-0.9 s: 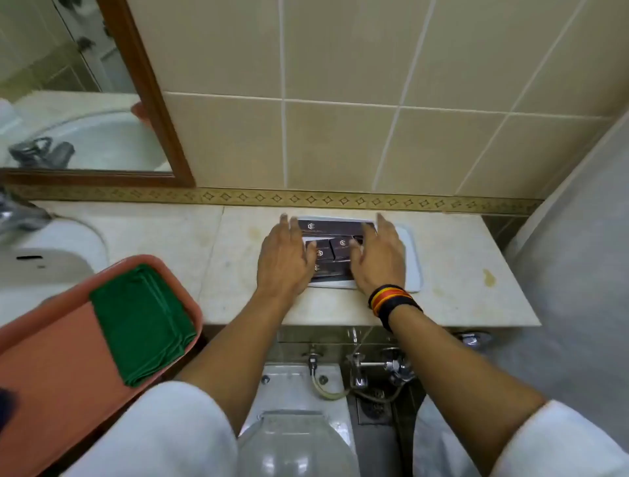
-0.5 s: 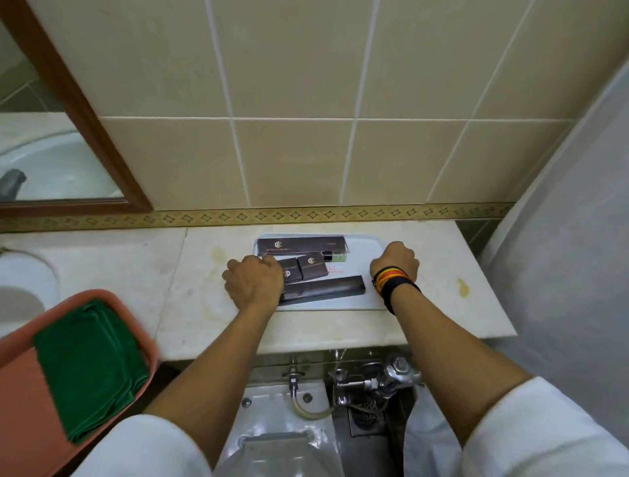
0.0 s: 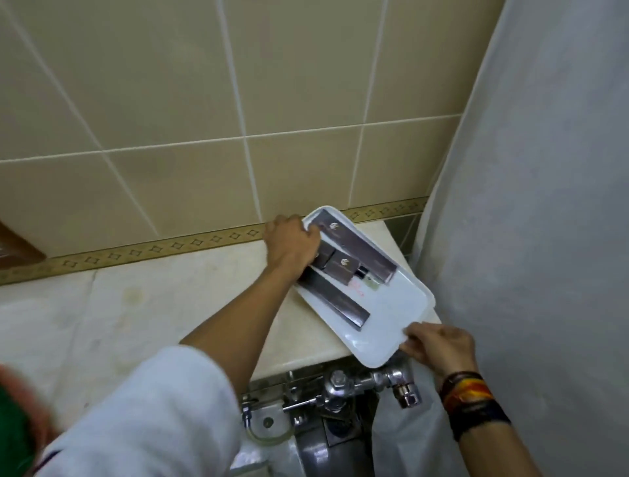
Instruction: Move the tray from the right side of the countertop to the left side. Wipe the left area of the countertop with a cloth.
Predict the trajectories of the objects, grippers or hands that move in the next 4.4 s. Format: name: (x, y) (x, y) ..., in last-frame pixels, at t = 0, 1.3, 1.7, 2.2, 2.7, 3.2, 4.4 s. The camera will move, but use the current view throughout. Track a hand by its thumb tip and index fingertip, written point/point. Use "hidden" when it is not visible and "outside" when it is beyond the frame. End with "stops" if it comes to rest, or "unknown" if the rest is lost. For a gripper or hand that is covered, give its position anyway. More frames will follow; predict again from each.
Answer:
white tray with dark toiletry boxes: (362, 285) (385, 276) stops
folded green cloth: (12, 435) (12, 435) outside (228, 321) (323, 326) (291, 308) (92, 315)
left hand: (309, 224)/(300, 230) outside outside (159, 320)/(163, 292) (233, 332)/(235, 298) (234, 332)/(238, 294) (95, 306)/(66, 297)
right hand: (404, 334)/(410, 335) outside outside (224, 354)/(233, 312) (295, 346)/(311, 318) (262, 314)/(269, 287) (285, 283)/(295, 272)

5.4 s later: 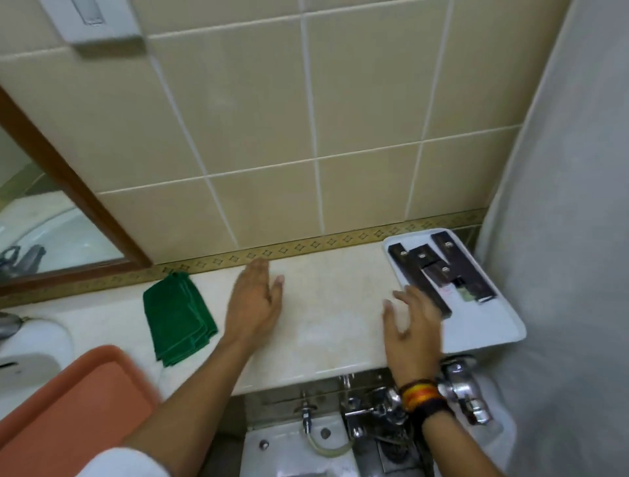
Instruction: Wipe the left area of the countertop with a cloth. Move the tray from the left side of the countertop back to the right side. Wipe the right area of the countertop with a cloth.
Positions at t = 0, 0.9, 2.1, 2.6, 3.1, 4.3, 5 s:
white tray with dark toiletry boxes: (453, 288) (414, 291) (307, 303) stops
folded green cloth: (178, 318) (178, 318) (173, 312) (257, 310) (421, 324) (457, 317) (404, 345)
left hand: (278, 276)/(265, 258) (346, 239)/(329, 254) (164, 294)/(151, 292) (245, 275)/(240, 265) (401, 327)/(406, 298) (392, 364)/(408, 334) (385, 301)/(377, 297)
right hand: (388, 302)/(393, 294) (470, 338)/(463, 342) (181, 322)/(181, 309) (277, 337)/(273, 303) (430, 314)/(435, 291) (444, 296)/(444, 276) (408, 374)/(408, 371)

